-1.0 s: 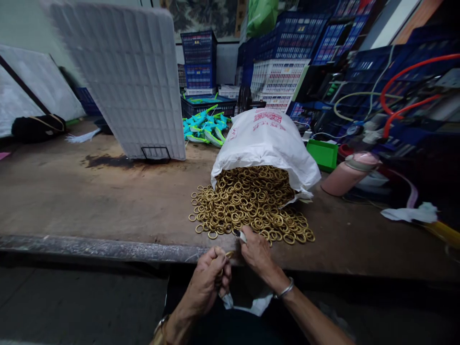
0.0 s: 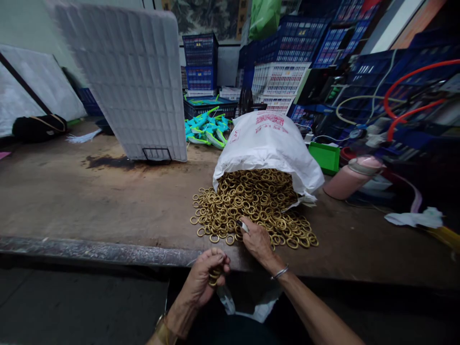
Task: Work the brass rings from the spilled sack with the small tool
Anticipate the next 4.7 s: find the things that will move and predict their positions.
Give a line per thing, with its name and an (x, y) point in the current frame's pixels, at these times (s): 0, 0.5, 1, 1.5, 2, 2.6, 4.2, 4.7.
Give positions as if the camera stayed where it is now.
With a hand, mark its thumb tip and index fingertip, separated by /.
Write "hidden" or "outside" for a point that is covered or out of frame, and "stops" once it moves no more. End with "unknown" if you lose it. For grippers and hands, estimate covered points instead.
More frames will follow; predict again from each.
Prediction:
small white tool with black tip: (244, 226) (257, 231) (253, 237) (251, 238) (249, 240) (240, 250) (245, 230) (246, 232)
handful of brass rings: (215, 273) (229, 244) (235, 245) (234, 247) (234, 249) (233, 251) hidden hidden
left hand: (224, 254)/(223, 257) (235, 232)/(233, 233) (240, 236)/(238, 240) (239, 238)/(237, 242) (237, 243)/(237, 252) (236, 240)/(234, 246) (240, 277)/(238, 283) unknown
right hand: (245, 228)/(238, 221) (247, 226)/(241, 229) (241, 234)/(245, 252) (237, 237)/(240, 245) (238, 238)/(240, 246) (247, 257)/(236, 251) (243, 229)/(244, 229) (246, 231)/(245, 232)

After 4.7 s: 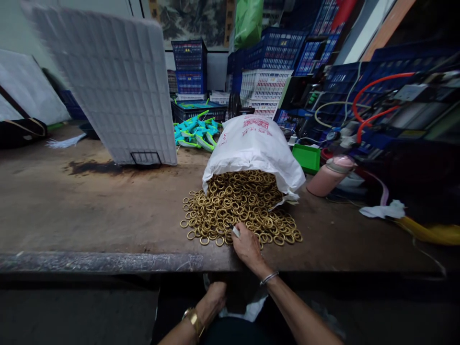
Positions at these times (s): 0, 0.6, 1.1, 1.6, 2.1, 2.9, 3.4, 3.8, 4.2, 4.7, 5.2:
small white tool with black tip: (236, 232) (245, 232) (249, 243) (249, 249) (245, 263) (291, 240) (248, 227) (246, 227) (303, 222) (277, 217) (254, 216)
handful of brass rings: hidden hidden (238, 258) (238, 259) (240, 263) (238, 269) (244, 262) (242, 253) (243, 254) stops
right hand: (236, 232)/(234, 232) (238, 232)/(236, 233) (238, 252)/(238, 251) (237, 249)/(240, 259) (248, 267)/(239, 265) (283, 238)/(293, 230) (247, 230)/(254, 222) (249, 231)/(250, 221) (299, 222)/(298, 217) (277, 219)/(276, 217) (260, 219)/(258, 216)

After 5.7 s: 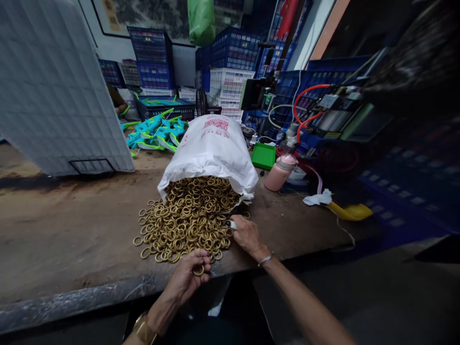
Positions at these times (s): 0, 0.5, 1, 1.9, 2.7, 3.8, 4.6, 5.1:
small white tool with black tip: (232, 224) (248, 214) (223, 248) (204, 284) (198, 294) (202, 252) (201, 257) (201, 262)
handful of brass rings: (198, 269) (198, 269) (203, 266) (188, 295) (183, 303) (173, 288) (183, 262) (184, 269)
left hand: (206, 260)/(206, 253) (206, 257)/(207, 255) (207, 254)/(208, 258) (187, 292)/(186, 305) (187, 304)/(185, 321) (179, 269)/(181, 268) (184, 264)/(186, 265) (182, 264)/(183, 264)
right hand: (236, 226)/(231, 222) (247, 215)/(250, 213) (222, 249)/(218, 247) (191, 283)/(194, 294) (201, 300)/(194, 298) (195, 250)/(192, 252) (189, 255)/(190, 268) (186, 261)/(190, 274)

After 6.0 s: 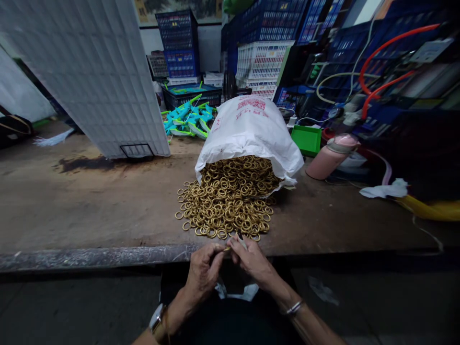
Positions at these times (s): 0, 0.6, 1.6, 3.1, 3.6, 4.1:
small white tool with black tip: (241, 242) (237, 245) (230, 223) (236, 236) (230, 248) (235, 228)
handful of brass rings: (226, 250) (224, 256) (209, 271) (220, 247) (219, 248) (214, 264)
left hand: (223, 254)/(230, 254) (224, 252)/(227, 265) (214, 248)/(221, 258) (222, 244)/(224, 253) (218, 243)/(219, 254) (217, 252)/(221, 266)
right hand: (228, 240)/(231, 252) (227, 243)/(228, 257) (236, 226)/(232, 220) (222, 236)/(228, 246) (230, 248)/(225, 250) (242, 232)/(234, 227)

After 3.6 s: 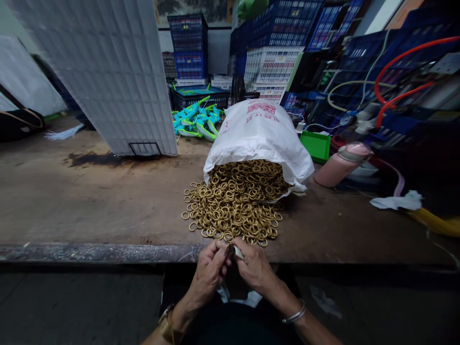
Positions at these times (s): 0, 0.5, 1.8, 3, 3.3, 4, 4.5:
small white tool with black tip: (237, 252) (243, 232) (242, 232) (238, 241) (242, 226) (241, 221) (241, 234)
handful of brass rings: (228, 251) (223, 268) (224, 245) (227, 259) (216, 271) (214, 258) (223, 246)
left hand: (227, 246)/(227, 257) (227, 256)/(230, 270) (225, 238)/(224, 245) (226, 253)/(226, 262) (219, 248)/(223, 258) (221, 242)/(221, 243) (225, 240)/(224, 242)
right hand: (237, 251)/(232, 254) (250, 236)/(241, 230) (230, 231)/(231, 238) (246, 247)/(238, 243) (247, 228)/(241, 221) (243, 222)/(239, 224) (227, 238)/(232, 247)

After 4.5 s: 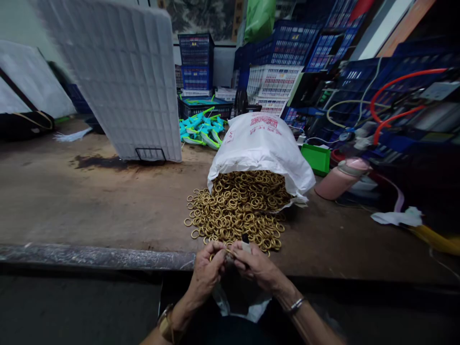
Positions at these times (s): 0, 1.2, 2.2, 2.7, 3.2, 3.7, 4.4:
small white tool with black tip: (245, 243) (234, 257) (226, 240) (228, 234) (236, 252) (238, 244) (240, 247)
handful of brass rings: (226, 255) (224, 260) (208, 278) (205, 272) (216, 257) (218, 254) (221, 259)
left hand: (229, 248)/(227, 251) (226, 254)/(225, 260) (213, 255)/(216, 267) (212, 257)/(214, 251) (220, 244)/(220, 248) (223, 248)/(223, 253) (224, 254)/(225, 262)
right hand: (231, 247)/(235, 257) (240, 261)/(231, 261) (233, 244)/(230, 240) (234, 238)/(229, 236) (229, 251)/(227, 255) (225, 242)/(229, 254) (231, 246)/(229, 255)

